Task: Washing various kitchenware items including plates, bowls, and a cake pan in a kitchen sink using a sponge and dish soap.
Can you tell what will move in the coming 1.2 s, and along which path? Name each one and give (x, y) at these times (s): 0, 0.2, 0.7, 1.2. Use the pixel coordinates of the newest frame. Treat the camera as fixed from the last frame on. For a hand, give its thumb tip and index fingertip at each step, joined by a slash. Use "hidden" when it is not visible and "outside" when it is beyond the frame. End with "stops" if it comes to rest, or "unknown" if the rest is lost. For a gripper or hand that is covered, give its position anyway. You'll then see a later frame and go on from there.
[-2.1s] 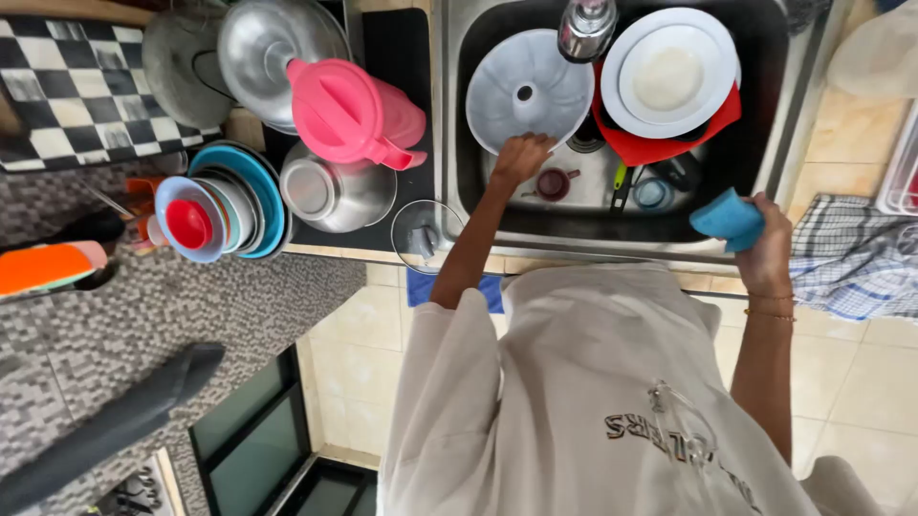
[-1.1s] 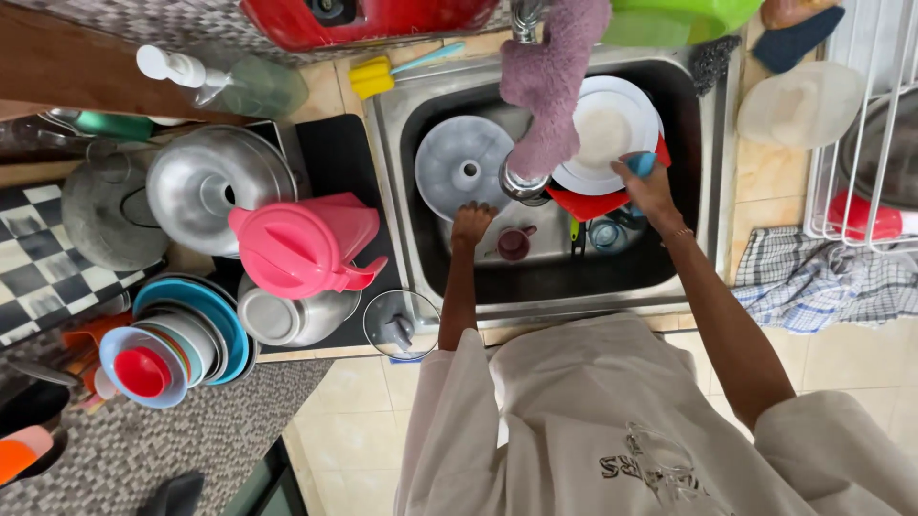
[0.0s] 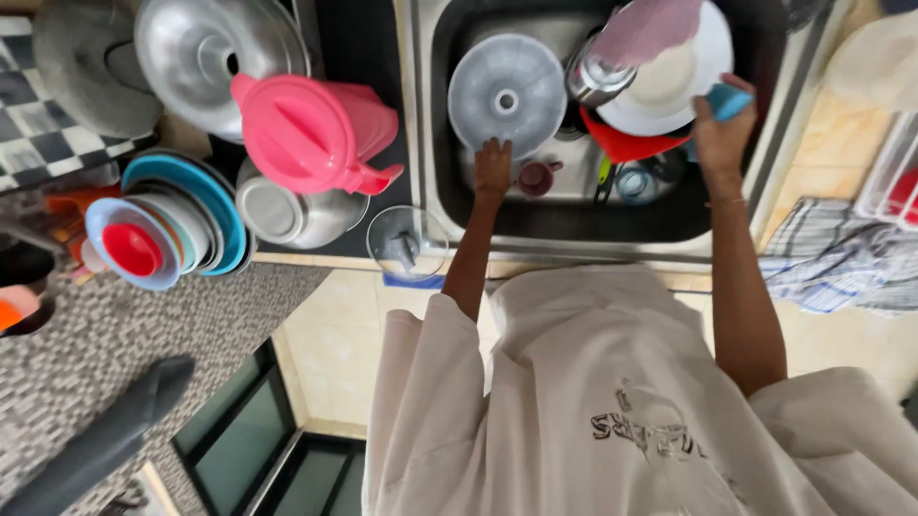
blue sponge: (726, 103) (701, 155) (674, 187) (683, 161)
small white plate: (671, 69) (671, 69) (671, 69) (679, 43)
left hand: (503, 160)/(507, 142) (507, 200)/(502, 171) (573, 159)/(568, 142) (635, 60)/(638, 4)
right hand: (692, 97)/(716, 76) (679, 140)/(688, 128) (652, 184)/(656, 195) (666, 161)/(676, 148)

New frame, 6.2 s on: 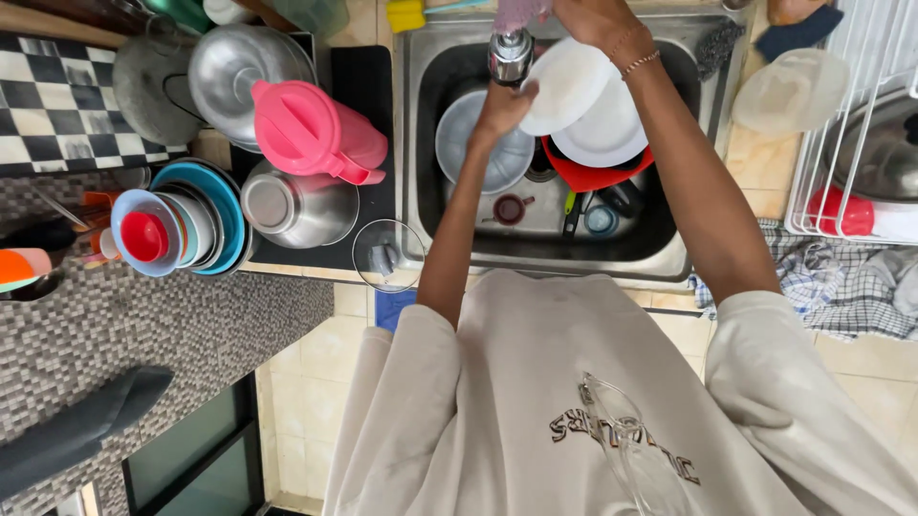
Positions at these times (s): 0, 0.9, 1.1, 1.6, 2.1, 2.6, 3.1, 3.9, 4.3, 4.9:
blue sponge: hidden (620, 139) (583, 174) (599, 143) (575, 150) (573, 163) (636, 123) (685, 176) (657, 186) (620, 183)
small white plate: (565, 86) (624, 173) (606, 156) (595, 176) (591, 178) (598, 160) (612, 162) (608, 173) (633, 173) (581, 216)
left hand: (539, 76)/(540, 66) (590, 156)/(593, 138) (563, 162)/(573, 147) (552, 172)/(557, 154) (547, 169)/(550, 151) (551, 154)/(557, 134) (622, 198)/(619, 157) (577, 179)/(588, 174) (629, 202)/(627, 199) (559, 201)/(568, 204)
right hand: (548, 3)/(546, 15) (622, 135)/(637, 128) (587, 175)/(591, 168) (581, 156)/(591, 156) (576, 150)/(593, 142) (568, 179)/(566, 136) (652, 131)/(642, 104) (662, 165)/(669, 154) (649, 193)/(659, 158) (617, 189)/(619, 163)

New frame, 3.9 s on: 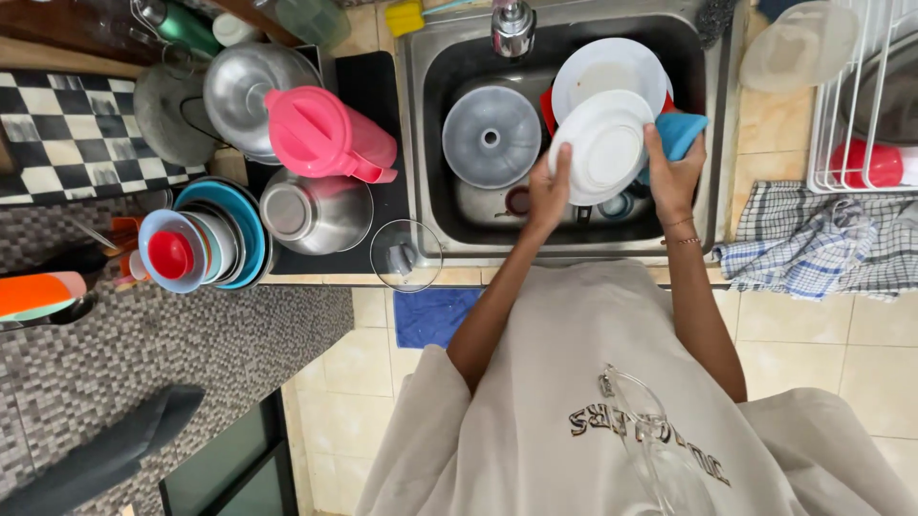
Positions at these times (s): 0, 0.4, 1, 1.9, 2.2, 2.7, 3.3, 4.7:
blue sponge: (677, 136) (646, 143) (614, 151) (653, 133) (656, 118) (657, 121) (683, 103) (662, 150)
small white plate: (602, 146) (626, 140) (580, 194) (508, 162) (509, 163) (489, 166) stops
large white plate: (610, 80) (610, 80) (610, 80) (610, 80) (611, 74) (611, 67) (657, 55) (566, 103)
left hand: (570, 149)/(581, 145) (621, 163)/(619, 162) (554, 175)/(565, 179) (512, 169)/(513, 161) (515, 170)/(512, 159) (547, 140)/(532, 110) (566, 151)/(550, 123) (511, 113)/(522, 105)
right hand: (653, 127)/(659, 117) (638, 150)/(646, 115) (611, 156)/(611, 131) (634, 120)/(639, 130) (637, 112)/(673, 106) (634, 108)/(648, 118) (669, 94)/(667, 98) (696, 110)/(671, 127)

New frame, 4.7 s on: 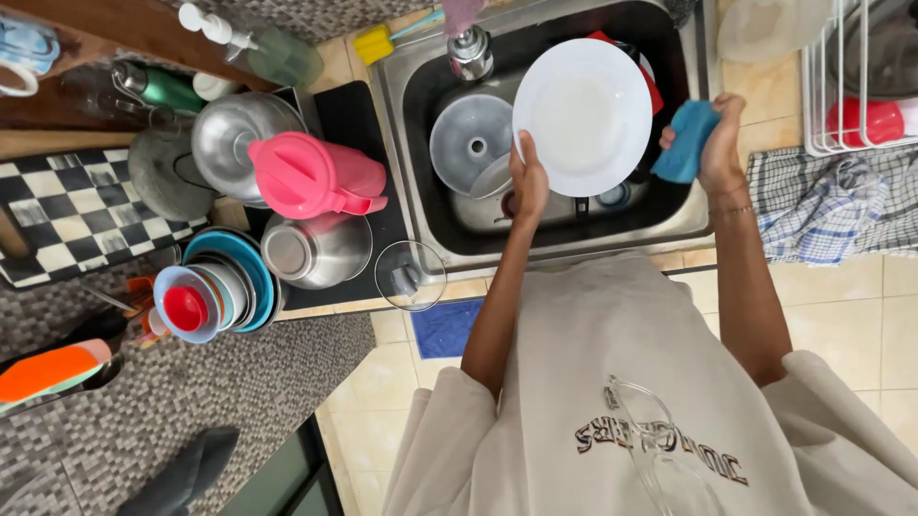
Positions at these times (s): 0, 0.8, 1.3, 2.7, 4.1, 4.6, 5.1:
blue sponge: (687, 140) (565, 79) (551, 120) (586, 102) (585, 85) (716, 95) (687, 128)
large white plate: (582, 118) (601, 118) (596, 106) (579, 137) (589, 144) (630, 105) (607, 109)
left hand: (524, 134)/(532, 122) (546, 136)/(554, 119) (530, 137)/(538, 119) (527, 152)/(529, 131) (576, 169)/(564, 137) (581, 174)/(578, 134) (544, 128)/(566, 123)
right hand: (717, 95)/(691, 116) (558, 106)/(570, 90) (544, 119)/(561, 129) (579, 108)/(596, 115) (587, 91)/(592, 75) (689, 97)/(666, 88) (715, 96)/(681, 96)

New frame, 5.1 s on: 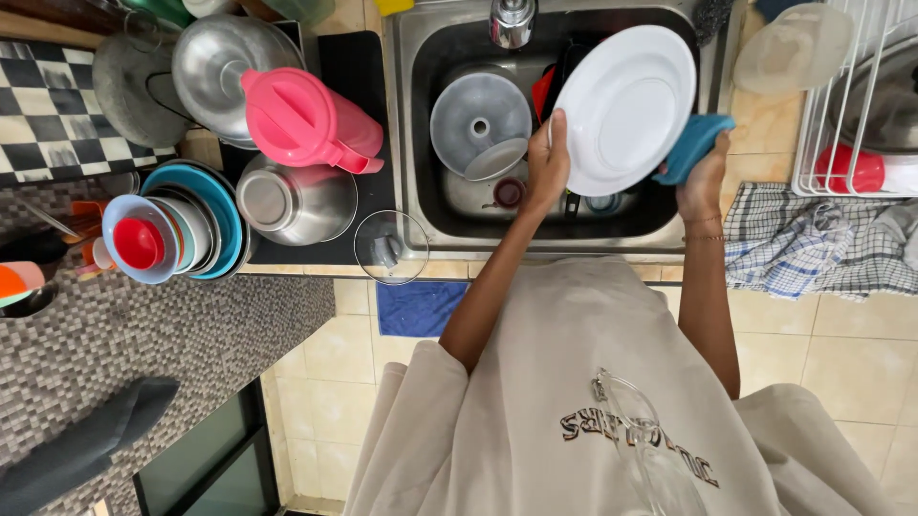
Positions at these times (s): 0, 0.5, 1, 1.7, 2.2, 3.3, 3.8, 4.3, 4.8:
blue sponge: (694, 148) (635, 65) (572, 171) (607, 99) (592, 147) (638, 171) (627, 158) (630, 111) (639, 119)
large white plate: (625, 110) (601, 118) (581, 115) (599, 140) (575, 138) (497, 140) (483, 147) stops
left hand: (561, 115)/(582, 117) (574, 130)/(583, 135) (511, 126)/(534, 121) (537, 138)/(547, 166) (539, 137)/(556, 146) (498, 164)/(491, 151) (487, 167)/(481, 157) (486, 176)/(477, 160) (487, 186)/(474, 148)
right hand: (728, 122)/(694, 115) (630, 83)/(629, 74) (563, 187)/(561, 167) (601, 123)/(600, 87) (597, 156)/(606, 118) (652, 156)/(642, 148) (633, 120)/(626, 123) (609, 120)/(641, 113) (618, 123)/(635, 133)

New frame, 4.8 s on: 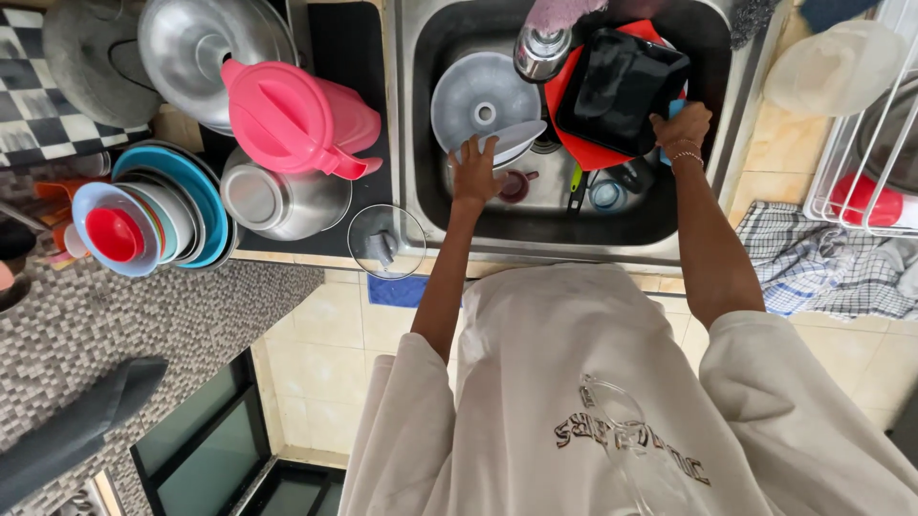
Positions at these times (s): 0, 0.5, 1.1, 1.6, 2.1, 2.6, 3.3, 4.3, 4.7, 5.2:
blue sponge: (674, 115) (683, 133) (707, 130) (713, 178) (721, 191) (792, 271) (730, 211) (695, 205) (625, 187) (597, 208)
large white plate: (502, 140) (499, 159) (505, 169) (517, 192) (519, 198) (515, 198) (513, 190) (510, 200) stops
black square plate: (622, 92) (629, 140) (677, 195) (728, 248) (755, 254) (854, 311) (738, 271) (665, 298) (652, 319) (679, 324)
left hand: (505, 178)/(494, 137) (510, 202)/(499, 150) (505, 210)/(488, 164) (518, 215)/(505, 183) (545, 215)/(548, 189) (545, 219)/(554, 193) (545, 216)/(548, 187) (563, 184)/(549, 157) (567, 195)/(550, 165) (572, 199)/(556, 165)
right hand: (651, 116)/(667, 129) (661, 121)/(673, 129) (695, 135)/(709, 127) (718, 169)/(723, 165) (718, 176)/(730, 179) (809, 223)/(823, 235) (715, 187)/(731, 182) (736, 187)/(716, 178) (607, 208)/(629, 182) (598, 227)/(598, 210)

